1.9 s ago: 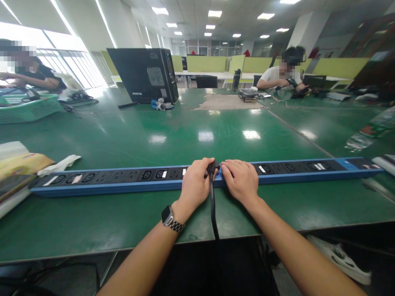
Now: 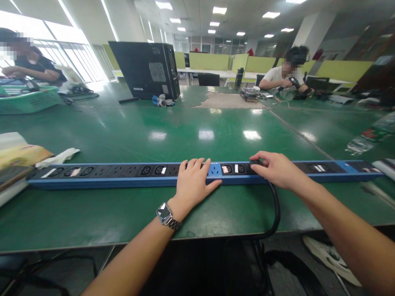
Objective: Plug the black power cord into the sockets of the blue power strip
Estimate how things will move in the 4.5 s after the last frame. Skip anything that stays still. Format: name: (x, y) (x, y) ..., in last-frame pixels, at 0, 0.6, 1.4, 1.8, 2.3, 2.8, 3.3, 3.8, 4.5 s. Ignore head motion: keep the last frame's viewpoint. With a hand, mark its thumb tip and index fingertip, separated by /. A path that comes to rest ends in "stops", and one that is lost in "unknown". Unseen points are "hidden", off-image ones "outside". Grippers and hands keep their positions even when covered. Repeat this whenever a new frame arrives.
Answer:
black power cord with plug: (257, 164) (257, 166) (307, 165) (310, 166) (309, 167) (309, 167) (299, 145) (256, 168) (258, 168)
right hand: (253, 165)/(250, 162) (243, 166)/(252, 161) (297, 162)/(301, 164) (300, 165)/(302, 165) (308, 129)/(308, 135) (300, 153)/(307, 159) (291, 139)/(291, 144) (252, 159)/(256, 163) (265, 108)/(271, 125)

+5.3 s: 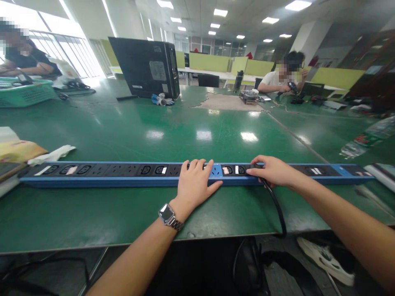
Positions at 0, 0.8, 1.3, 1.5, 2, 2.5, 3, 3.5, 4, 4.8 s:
black power cord with plug: (256, 169) (222, 165) (215, 172) (216, 169) (216, 169) (216, 169) (215, 169) (172, 157) (172, 165) (172, 172)
left hand: (221, 181)/(213, 162) (219, 181)/(210, 157) (218, 180)/(210, 158) (214, 179)/(214, 160) (249, 107)/(237, 125) (227, 145)/(223, 152) (214, 171)/(221, 162) (176, 161)/(177, 149) (176, 170)/(181, 160) (175, 179)/(179, 161)
right hand: (248, 171)/(251, 168) (216, 161)/(223, 170) (208, 165)/(215, 170) (227, 149)/(229, 158) (237, 150)/(239, 159) (241, 146)/(240, 158) (230, 158)/(231, 163) stops

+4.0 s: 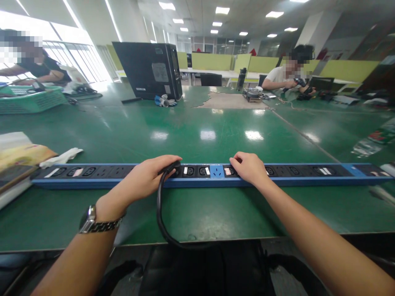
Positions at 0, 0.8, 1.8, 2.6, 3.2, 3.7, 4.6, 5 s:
black power cord with plug: (173, 167) (173, 173) (219, 168) (217, 169) (261, 170) (261, 169) (319, 164) (315, 168)
left hand: (176, 171)/(182, 162) (176, 181)/(180, 163) (217, 172)/(220, 162) (215, 181)/(214, 165) (222, 184)/(213, 164) stops
right hand: (232, 159)/(234, 164) (231, 159)/(233, 164) (231, 159)/(233, 164) (211, 169)/(214, 164) (256, 162)/(258, 170) (251, 166)/(257, 166) (312, 159)/(328, 175) (305, 166)/(320, 180)

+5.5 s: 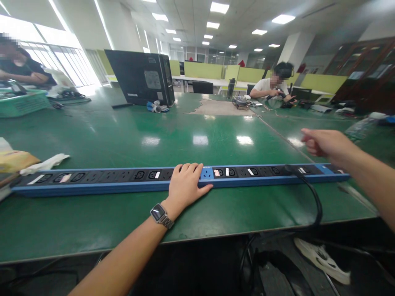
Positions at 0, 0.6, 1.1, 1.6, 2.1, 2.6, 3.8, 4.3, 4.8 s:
black power cord with plug: (291, 169) (292, 168) (283, 151) (245, 169) (245, 170) (245, 171) (203, 130) (201, 166) (208, 172)
left hand: (211, 184)/(204, 166) (212, 184)/(204, 166) (211, 184)/(204, 166) (211, 185)/(204, 167) (211, 185)/(204, 167) (242, 183)/(237, 163) (218, 128)/(217, 121) (211, 167)/(211, 164) (216, 172)/(217, 164)
right hand: (298, 135)/(304, 144) (289, 165)/(295, 169) (282, 149)/(281, 150) (242, 165)/(245, 166) (245, 163)/(250, 169) (257, 160)/(260, 167) stops

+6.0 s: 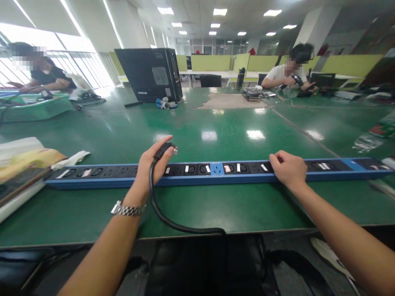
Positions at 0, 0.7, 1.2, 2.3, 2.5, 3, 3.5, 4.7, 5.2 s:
black power cord with plug: (165, 150) (176, 171) (174, 169) (219, 168) (219, 169) (258, 152) (257, 165) (320, 156) (314, 162)
left hand: (176, 149)/(174, 138) (183, 173)/(184, 161) (177, 168)/(175, 158) (224, 176)/(222, 161) (223, 178)/(216, 158) (227, 180)/(215, 164) stops
right hand: (271, 156)/(273, 161) (274, 154)/(275, 159) (278, 154)/(278, 161) (273, 157)/(272, 164) (232, 170)/(235, 180) (263, 152)/(265, 168) (261, 161)/(267, 175) (309, 153)/(312, 156) (302, 162)/(304, 162)

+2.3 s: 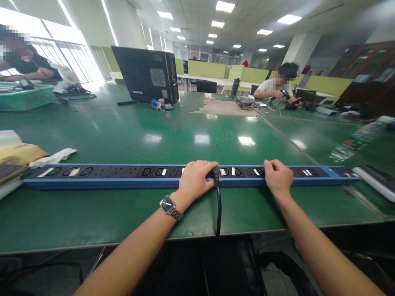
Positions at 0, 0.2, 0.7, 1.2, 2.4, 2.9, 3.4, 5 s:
black power cord with plug: (216, 172) (215, 173) (252, 158) (251, 170) (305, 164) (299, 169) hidden (295, 171)
left hand: (220, 180)/(219, 165) (218, 182)/(213, 162) (222, 184)/(212, 169) (223, 184)/(212, 168) (222, 183)/(211, 168) (222, 183)/(212, 167) (222, 183)/(213, 167) (237, 293)/(241, 279)
right hand: (265, 163)/(264, 170) (229, 174)/(230, 184) (257, 158)/(259, 173) (255, 167)/(260, 180) (296, 160)/(299, 164) (290, 168)/(291, 168) unknown

